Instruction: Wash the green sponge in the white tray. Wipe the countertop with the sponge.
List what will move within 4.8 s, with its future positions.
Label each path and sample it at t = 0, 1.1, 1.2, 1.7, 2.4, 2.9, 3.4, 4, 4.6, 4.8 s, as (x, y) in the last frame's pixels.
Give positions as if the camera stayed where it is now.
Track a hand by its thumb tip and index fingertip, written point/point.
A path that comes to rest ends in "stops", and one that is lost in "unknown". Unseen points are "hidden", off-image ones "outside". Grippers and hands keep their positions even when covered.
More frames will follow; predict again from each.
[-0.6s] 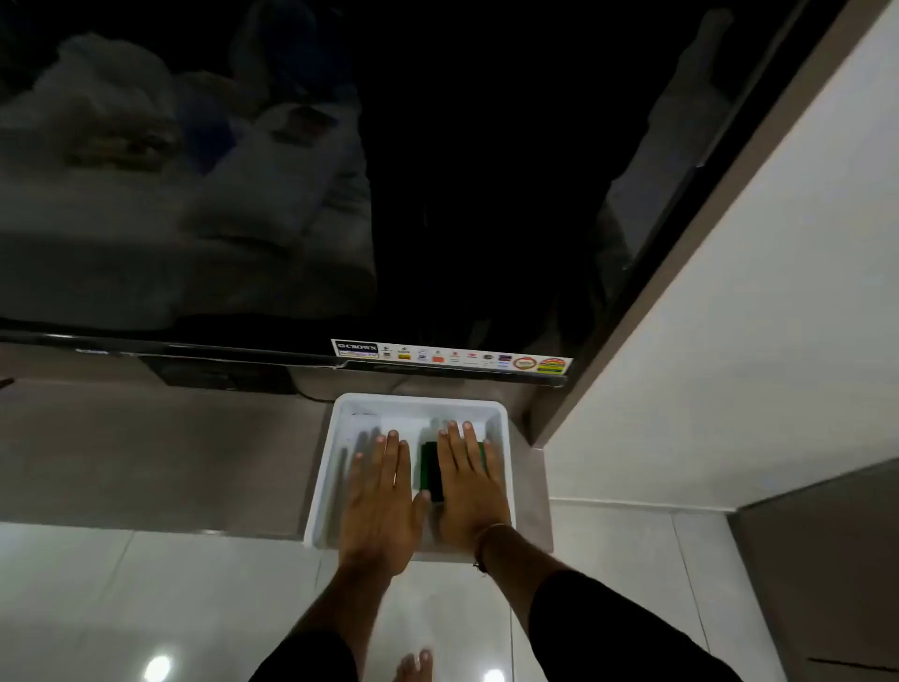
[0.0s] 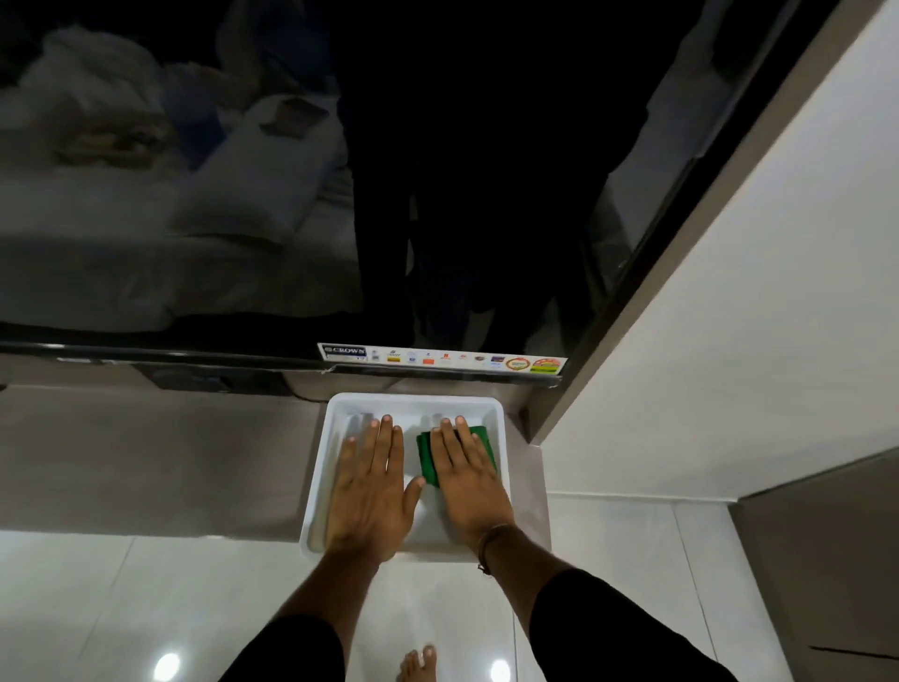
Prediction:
green sponge: (452, 454) outside outside outside outside outside outside outside outside outside
left hand: (421, 472)/(392, 424) outside outside outside outside outside outside outside outside outside
right hand: (444, 473)/(443, 422) outside outside outside outside outside outside outside outside outside

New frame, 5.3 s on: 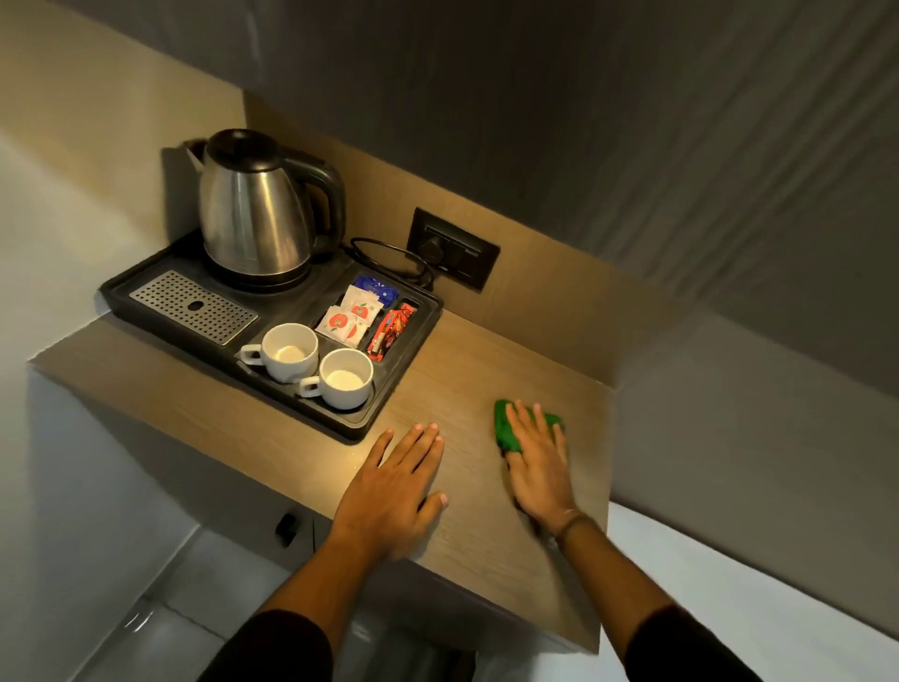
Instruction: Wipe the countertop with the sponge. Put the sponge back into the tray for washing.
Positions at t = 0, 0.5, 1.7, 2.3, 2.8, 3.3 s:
green sponge: (524, 427) (509, 510) (473, 614) outside hidden hidden
left hand: (445, 490)/(439, 436) (444, 493)/(438, 438) outside/(291, 610) unknown
right hand: (512, 465)/(504, 415) (503, 550)/(496, 484) (475, 655)/(455, 579) outside unknown

